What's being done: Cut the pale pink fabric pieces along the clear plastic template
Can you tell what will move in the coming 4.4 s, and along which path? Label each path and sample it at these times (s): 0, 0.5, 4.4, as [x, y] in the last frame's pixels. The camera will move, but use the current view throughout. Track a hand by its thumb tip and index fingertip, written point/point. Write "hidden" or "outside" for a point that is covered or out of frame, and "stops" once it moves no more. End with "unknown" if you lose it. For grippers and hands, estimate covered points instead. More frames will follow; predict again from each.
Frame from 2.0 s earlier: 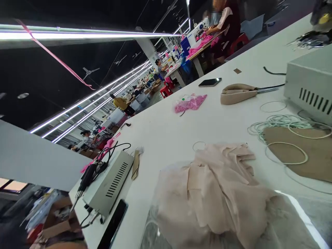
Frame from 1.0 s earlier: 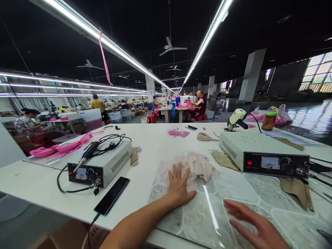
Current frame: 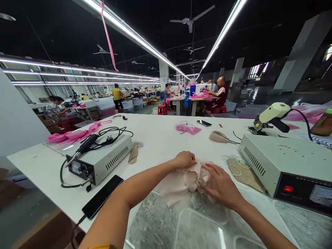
stack of pale pink fabric pieces: [188, 182] [191, 179] [198, 191]
left hand: [198, 163]/[195, 163] [183, 175]/[188, 171] [206, 182]/[211, 180]
right hand: [202, 183]/[201, 167] [205, 169]/[203, 169] [256, 187]/[251, 185]

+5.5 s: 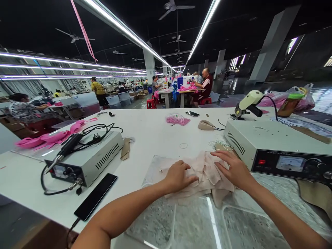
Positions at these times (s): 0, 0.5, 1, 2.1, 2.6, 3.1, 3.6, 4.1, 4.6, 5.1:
pale pink fabric piece: hidden hidden hidden hidden [197, 166] [153, 192] [148, 216] [152, 210] stops
left hand: [199, 180]/[191, 171] [207, 176]/[196, 170] [202, 203]/[201, 174] [212, 184]/[199, 174] [187, 159]/[188, 162] [146, 183]/[149, 188] [141, 201]/[145, 193] [153, 225]/[162, 213] [185, 183]/[185, 175] [184, 176]/[185, 178]
right hand: [217, 163]/[210, 155] [202, 159]/[201, 160] [233, 186]/[219, 167] [208, 165]/[207, 166] [209, 154]/[212, 156] [180, 184]/[183, 186] [188, 230]/[182, 218] [208, 218]/[200, 213] [214, 171]/[214, 171] [261, 166]/[260, 171]

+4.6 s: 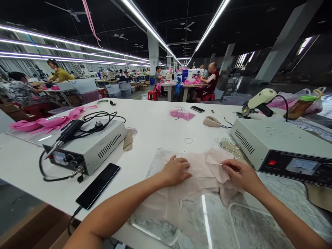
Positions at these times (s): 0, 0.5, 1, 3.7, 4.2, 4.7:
pale pink fabric piece: hidden [221, 168] [243, 232] [235, 234] stops
left hand: [191, 176]/[191, 169] [191, 170]/[192, 172] [218, 233]/[229, 229] [275, 244]/[287, 240] stops
right hand: [223, 167]/[222, 167] [276, 165]/[273, 170] outside unknown

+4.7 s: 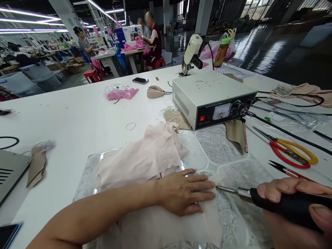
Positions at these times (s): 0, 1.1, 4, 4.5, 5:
left hand: [202, 211]/[213, 197] [202, 212]/[213, 197] outside [50, 230]/[59, 223] outside
right hand: [307, 206]/[298, 192] [297, 205]/[295, 200] unknown

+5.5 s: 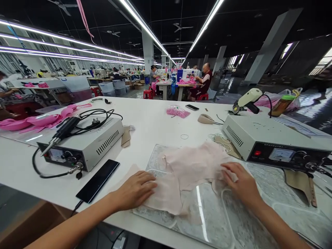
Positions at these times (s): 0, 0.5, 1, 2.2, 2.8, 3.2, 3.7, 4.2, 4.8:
pale pink fabric piece: hidden [210, 160] [191, 172] [167, 192] [165, 190] [154, 170] stops
pale pink fabric piece: hidden hidden hidden hidden hidden hidden [210, 166] [230, 195] [248, 220]
left hand: [153, 192]/[160, 187] [194, 159]/[194, 157] [166, 157]/[170, 159] [160, 222]/[169, 206] [165, 221]/[175, 198] [166, 212]/[176, 193] [194, 162]/[193, 161] [204, 172]/[203, 177] [273, 216]/[269, 214]
right hand: [223, 171]/[220, 166] [229, 151]/[229, 153] unknown

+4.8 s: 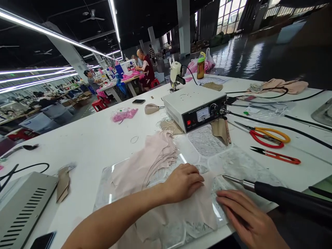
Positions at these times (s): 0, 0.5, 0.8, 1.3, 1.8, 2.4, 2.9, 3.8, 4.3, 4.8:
pale pink fabric piece: [189, 206] [187, 208] [184, 208] [182, 209] [171, 199] [170, 201] [169, 199] stops
left hand: [204, 187]/[204, 184] [207, 184]/[206, 183] [205, 180]/[205, 181] [201, 180]/[203, 182] [200, 187]/[207, 192] [199, 187]/[202, 189] [198, 185]/[200, 187] [198, 182]/[199, 188] [202, 188]/[203, 192] [201, 186]/[204, 191]
right hand: [226, 209]/[217, 200] [222, 191]/[218, 192] [217, 187]/[213, 188] [206, 180]/[208, 188] [204, 185]/[207, 191] [205, 185]/[209, 191] [203, 185]/[208, 193] [204, 185]/[209, 191] [206, 183]/[209, 186] [207, 185]/[208, 187]

